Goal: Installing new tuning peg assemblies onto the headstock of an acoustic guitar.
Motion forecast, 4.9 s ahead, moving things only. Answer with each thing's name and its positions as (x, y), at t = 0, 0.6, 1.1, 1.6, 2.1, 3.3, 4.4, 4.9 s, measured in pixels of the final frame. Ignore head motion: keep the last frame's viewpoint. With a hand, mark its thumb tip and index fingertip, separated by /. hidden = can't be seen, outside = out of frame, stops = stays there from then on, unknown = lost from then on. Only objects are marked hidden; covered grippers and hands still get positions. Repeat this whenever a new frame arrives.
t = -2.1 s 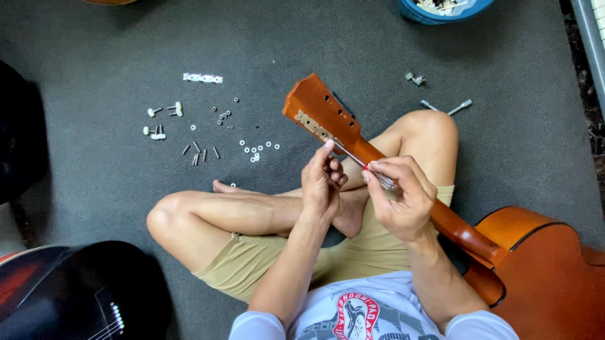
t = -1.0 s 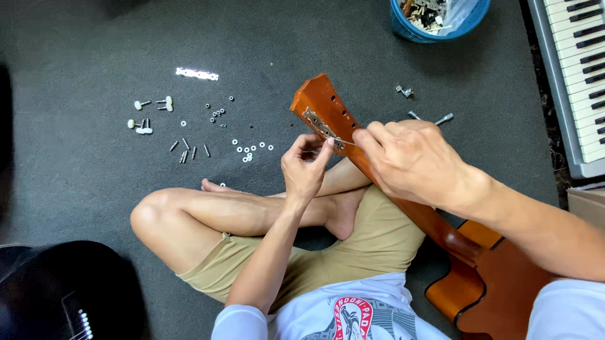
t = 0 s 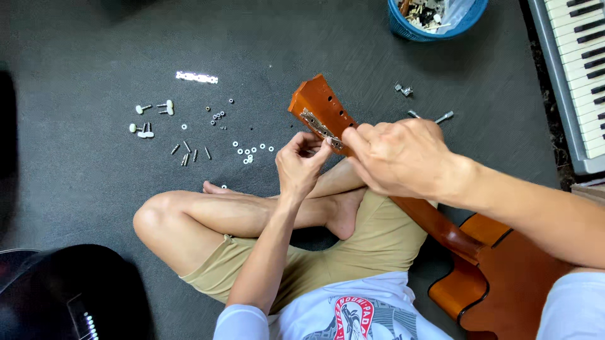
small screwdriver with red and clear handle: (341, 143) (343, 142) (349, 144) (351, 143) (352, 148) (341, 141) hidden (350, 141)
right hand: (351, 150)/(366, 151) (370, 148)/(368, 150) (360, 149)/(372, 150) (371, 159)/(374, 156) (378, 160)/(370, 155) (365, 151)/(354, 145) (361, 157)/(358, 154) (359, 147)/(354, 145)

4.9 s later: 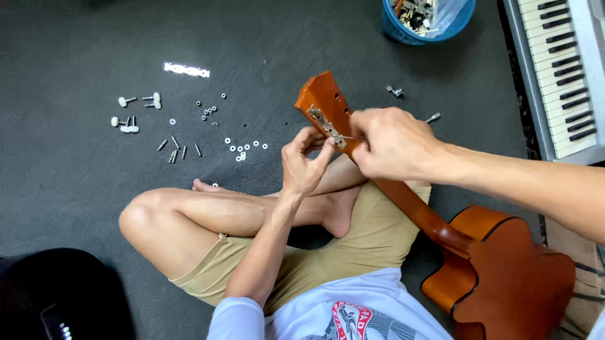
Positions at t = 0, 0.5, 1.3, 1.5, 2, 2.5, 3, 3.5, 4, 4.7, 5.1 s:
small screwdriver with red and clear handle: (354, 139) (351, 137) (349, 139) (348, 140) (358, 140) (368, 139) (351, 142) (343, 140) (347, 140) (351, 140) (370, 159)
left hand: (333, 140)/(328, 130) (330, 138)/(323, 133) (332, 139)/(330, 128) (330, 139)/(328, 129) (333, 141)/(331, 126) (335, 141)/(332, 127) (333, 140)/(327, 136) (333, 142)/(326, 138) (332, 141)/(324, 139) (332, 139)/(323, 137) (304, 129)/(307, 128)
right hand: (363, 145)/(357, 143) (360, 137)/(359, 135) (361, 151)/(363, 151) (355, 139)/(356, 142) (375, 150)/(361, 143) (363, 145)/(362, 139) (370, 148)/(360, 145) (366, 152)/(359, 144) (365, 151)/(356, 146) (358, 147)/(350, 141) (373, 163)/(360, 153)

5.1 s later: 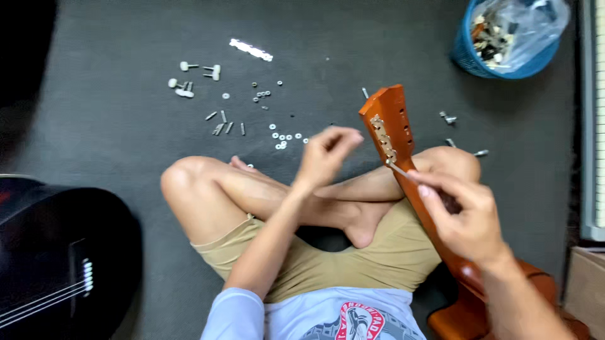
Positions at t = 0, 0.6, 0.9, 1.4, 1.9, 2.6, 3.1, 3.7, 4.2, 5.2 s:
small screwdriver with red and clear handle: (422, 184) (342, 195) (339, 190) (339, 185) (341, 186) (347, 186) (379, 204) (376, 209) (377, 210) (421, 184)
tiny metal screw: hidden hidden hidden hidden hidden hidden (324, 185) (328, 190) (329, 191) (395, 155)
left hand: (357, 138)/(359, 137) (255, 112)/(255, 110) (255, 113)/(254, 111) (258, 112)/(255, 111) (258, 110)/(252, 107) (293, 144)/(290, 144) (320, 185)/(320, 179) (324, 191)/(325, 186) (328, 190)/(328, 186) (389, 155)/(395, 150)
right hand: (423, 189)/(413, 175) (345, 196)/(335, 187) (344, 191)/(336, 183) (343, 188)/(336, 179) (342, 186)/(335, 177) (349, 185)/(341, 177) (370, 202)/(363, 198) (372, 209)/(365, 206) (373, 209)/(364, 206) (426, 185)/(417, 180)

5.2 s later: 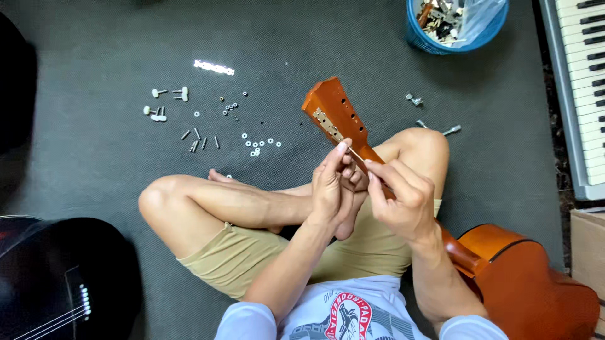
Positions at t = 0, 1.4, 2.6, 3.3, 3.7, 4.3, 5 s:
orange-brown acoustic guitar: (456, 251) (451, 263) (450, 254) stops
small screwdriver with red and clear handle: (370, 169) (345, 143) (347, 133) (353, 137) (357, 135) (353, 139) (358, 136)
tiny metal screw: (346, 145) (331, 132) (329, 129) stops
left hand: (343, 146)/(351, 141) (332, 151)/(342, 131) (333, 131)/(328, 129) stops
right hand: (375, 169)/(365, 166) (353, 152)/(354, 153) (370, 145)/(367, 139) (361, 142)/(368, 140) (363, 145)/(380, 136) (360, 150)/(379, 145) (363, 144)/(381, 136)

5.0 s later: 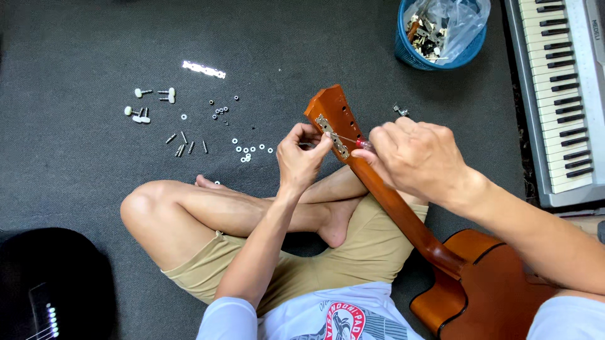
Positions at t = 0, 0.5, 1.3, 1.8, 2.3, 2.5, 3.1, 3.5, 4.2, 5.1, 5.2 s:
small screwdriver with red and clear handle: (360, 143) (362, 139) (360, 144) (346, 137) (343, 139) (339, 139) (337, 137) (336, 137) hidden (342, 136) (362, 124)
left hand: (328, 137)/(322, 136) (327, 137)/(323, 135) (328, 136)/(323, 134) (329, 136)/(328, 130) (328, 138)/(326, 121) (330, 139)/(329, 126) (332, 139)/(324, 135) stops
right hand: (366, 151)/(383, 143) (370, 144)/(381, 140) (373, 151)/(380, 151) (368, 147)/(365, 145) (350, 145)/(345, 143) (357, 157)/(355, 146) (357, 152)/(353, 149) (351, 149)/(351, 144) (363, 154)/(352, 145) (351, 143)/(346, 138) (372, 133)/(353, 120)

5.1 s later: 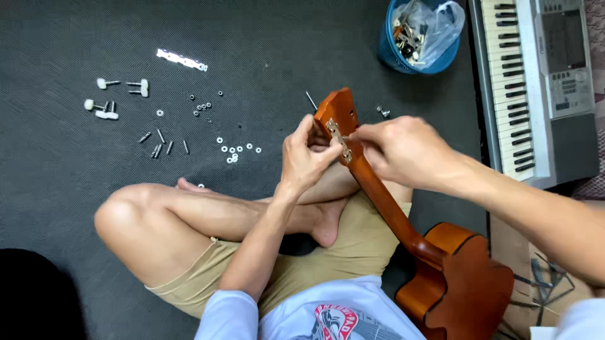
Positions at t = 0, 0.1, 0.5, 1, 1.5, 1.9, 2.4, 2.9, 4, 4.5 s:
orange-brown acoustic guitar: (425, 250) (425, 250) (429, 246) (430, 245) (417, 232) stops
small screwdriver with red and clear handle: (354, 139) (384, 129) (351, 206) (317, 196) (319, 187) (316, 187) (315, 188) (338, 190) hidden hidden
silver tuner mounting plate: (181, 60) (181, 60) (181, 60) (181, 60) (181, 60) (181, 60) (178, 59) (264, 137) (377, 138) (355, 112)
left hand: (338, 141)/(327, 136) (339, 142)/(327, 136) (334, 137)/(325, 130) (336, 130)/(325, 127) (192, 78)/(191, 85) (179, 67)/(177, 66) (172, 57)/(166, 69) (257, 140)/(252, 142) (338, 173)/(334, 169) (222, 133)/(221, 141)
right hand: (365, 146)/(356, 141) (394, 138)/(375, 125) (351, 210)/(338, 203) (320, 198)/(312, 200) (323, 190)/(315, 192) (317, 191)/(314, 195) (316, 189)/(315, 196) (328, 189)/(326, 183) (369, 146)/(379, 142) (353, 123)/(359, 115)

